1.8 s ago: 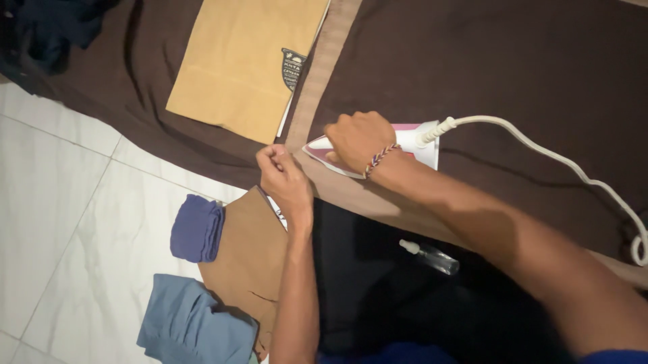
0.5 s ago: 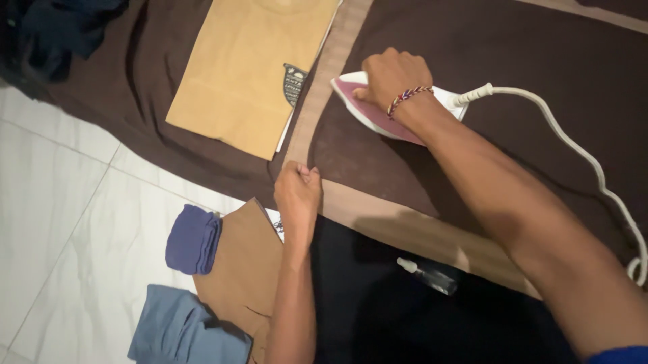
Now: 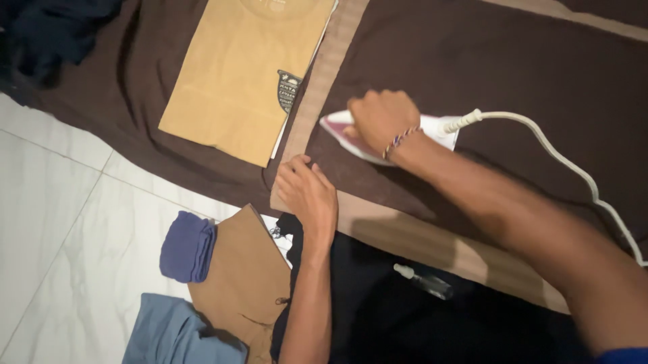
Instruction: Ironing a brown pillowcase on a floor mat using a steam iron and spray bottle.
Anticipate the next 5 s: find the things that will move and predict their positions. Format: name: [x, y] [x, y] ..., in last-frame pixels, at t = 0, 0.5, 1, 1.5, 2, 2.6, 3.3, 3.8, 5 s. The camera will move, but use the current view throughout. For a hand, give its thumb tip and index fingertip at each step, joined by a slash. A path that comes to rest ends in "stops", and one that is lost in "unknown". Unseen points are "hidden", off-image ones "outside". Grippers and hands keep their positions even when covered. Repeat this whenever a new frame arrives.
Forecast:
pink and white steam iron: [389, 138] [405, 144] [410, 94] [414, 124] [422, 68] [427, 97] [447, 21] [435, 43] [515, 24]
left hand: [318, 166]/[306, 157] [322, 162]/[313, 142] [352, 153]/[320, 130] [360, 148]/[331, 123] [371, 142]/[334, 122] [374, 129]/[345, 107] [378, 121]/[345, 100] [381, 108]/[354, 87] [384, 113]/[349, 91]
right hand: [348, 136]/[363, 122] [363, 140]/[382, 124] [364, 84]/[384, 72] [371, 119]/[391, 102] [382, 58]/[403, 42] [385, 97]/[404, 76] [406, 1]/outside [391, 41]/[415, 22] [470, 9]/outside

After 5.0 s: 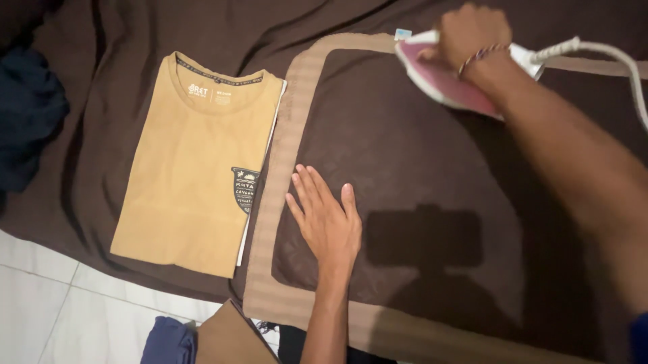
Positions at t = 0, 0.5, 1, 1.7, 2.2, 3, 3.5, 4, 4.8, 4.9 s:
pink and white steam iron: [466, 75] [494, 150] [532, 88] outside [583, 129] [528, 85] [567, 93] [613, 108] outside outside
left hand: [347, 185]/[308, 167] [376, 191]/[332, 168] [401, 205]/[362, 173] [394, 207]/[375, 179] [520, 259]/[509, 208] [490, 235]/[460, 192] [493, 231]/[462, 189] [492, 231]/[456, 189] [480, 233]/[452, 191] [482, 232]/[454, 192]
right hand: [418, 66]/[447, 46] [430, 144]/[445, 118] [469, 70]/[501, 54] [580, 113]/[619, 109] [492, 110]/[517, 88] [458, 99]/[464, 72] [484, 89]/[505, 62] [529, 89]/[558, 65] outside outside

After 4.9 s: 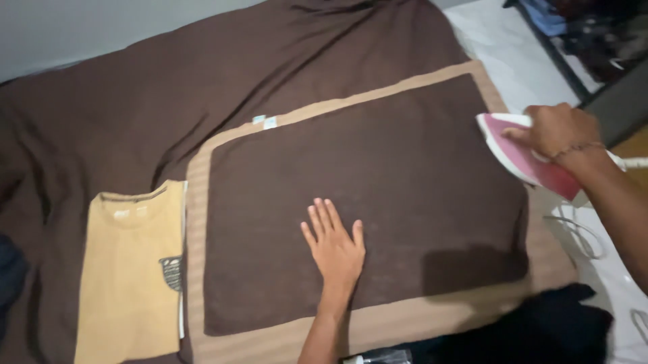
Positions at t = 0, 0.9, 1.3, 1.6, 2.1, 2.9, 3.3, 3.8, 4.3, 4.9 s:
pink and white steam iron: [534, 155] [566, 173] [558, 174] stops
brown pillowcase: [359, 207] [359, 207] [359, 207] [359, 207] [359, 207] [350, 169] [354, 176] [363, 163] [350, 165] [349, 188]
left hand: [360, 221]/[327, 200] [538, 241]/[528, 197] [531, 243]/[522, 200] [531, 256]/[522, 210] [485, 286]/[492, 245] [270, 263]/[256, 252] [270, 280]/[267, 260] [119, 256]/[114, 237] [101, 146]/[93, 144] [212, 129]/[197, 130]
right hand: [503, 138]/[526, 124] [569, 181]/[582, 177] [557, 188]/[574, 185] [555, 194]/[561, 182] [510, 227]/[519, 211] [526, 152]/[528, 137] [562, 121]/[556, 115] outside [591, 1]/[583, 10] [436, 82]/[455, 61]

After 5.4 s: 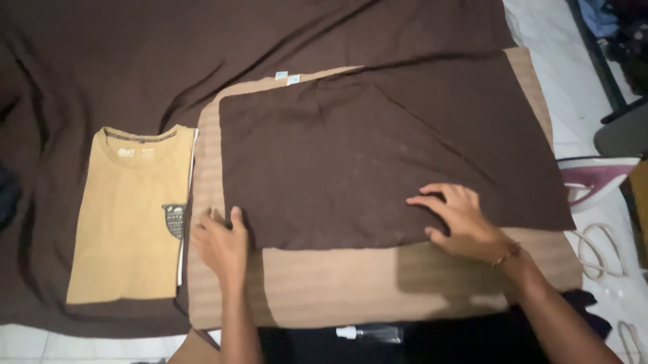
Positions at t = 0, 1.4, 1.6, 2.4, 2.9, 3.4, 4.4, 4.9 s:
brown pillowcase: [385, 157] [381, 162] [379, 174] [368, 169] [378, 162] [372, 168] [385, 175] [383, 176]
left hand: [237, 211]/[207, 211] [225, 238]/[233, 231] [205, 251]/[211, 246] [335, 244]/[331, 235] [411, 275]/[403, 230] [406, 285]/[432, 253] [290, 206]/[288, 209] [282, 206]/[283, 213]
right hand: [425, 228]/[412, 200] [415, 237]/[398, 227] [406, 253]/[384, 242] [527, 197]/[527, 179] [553, 191]/[569, 188] [565, 209]/[579, 206] [314, 232]/[318, 214] [311, 233]/[301, 224]

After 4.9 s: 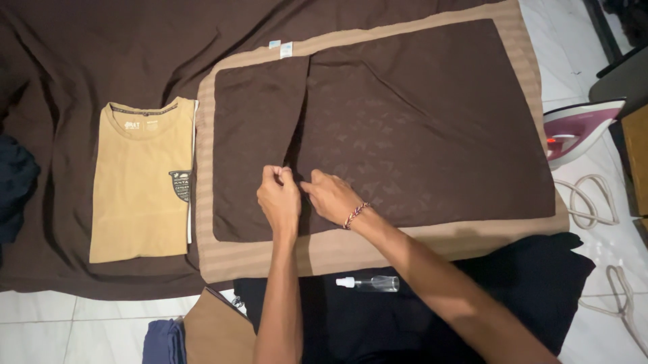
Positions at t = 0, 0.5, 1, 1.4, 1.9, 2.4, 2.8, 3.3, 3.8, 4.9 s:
brown pillowcase: [377, 140] [380, 137] [380, 138] [378, 140] [378, 141] [382, 138] [382, 135] [368, 156] [367, 140] [363, 138]
left hand: [283, 169]/[284, 175] [286, 165]/[283, 173] [292, 167]/[291, 174] [293, 169]/[291, 176] [356, 217]/[341, 207] [340, 241]/[341, 236] [349, 173]/[343, 175] [315, 73]/[307, 66] [319, 57]/[315, 38] [311, 133]/[302, 140]
right hand: [311, 195]/[302, 187] [319, 194]/[312, 187] [311, 188]/[309, 174] [314, 208]/[307, 197] [366, 235]/[366, 214] [376, 237]/[371, 234] [419, 116]/[419, 116] [442, 38]/[436, 25] [448, 32]/[445, 19] [453, 76]/[466, 56]

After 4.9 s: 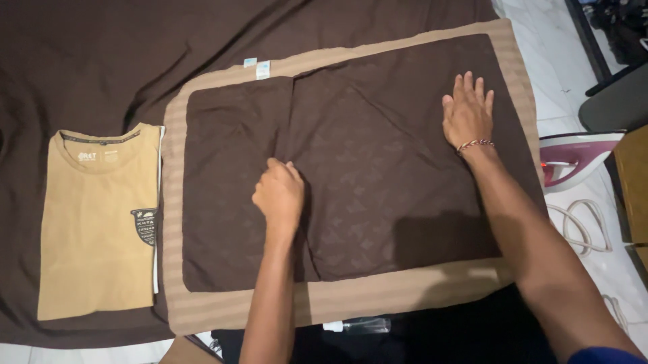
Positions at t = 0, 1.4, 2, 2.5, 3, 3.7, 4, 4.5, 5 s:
left hand: [290, 163]/[280, 171] [323, 93]/[304, 80] [315, 100]/[297, 83] [314, 91]/[291, 80] [311, 91]/[283, 83] [387, 113]/[370, 88] [360, 112]/[344, 88] [360, 188]/[359, 163] [345, 295]/[340, 271]
right hand: [448, 97]/[462, 75] [459, 66]/[467, 47] [453, 60]/[469, 38] [434, 64]/[438, 44] [434, 64]/[439, 43] [452, 70]/[456, 50] [481, 108]/[494, 84] [471, 136]/[485, 108] [475, 144]/[491, 117]

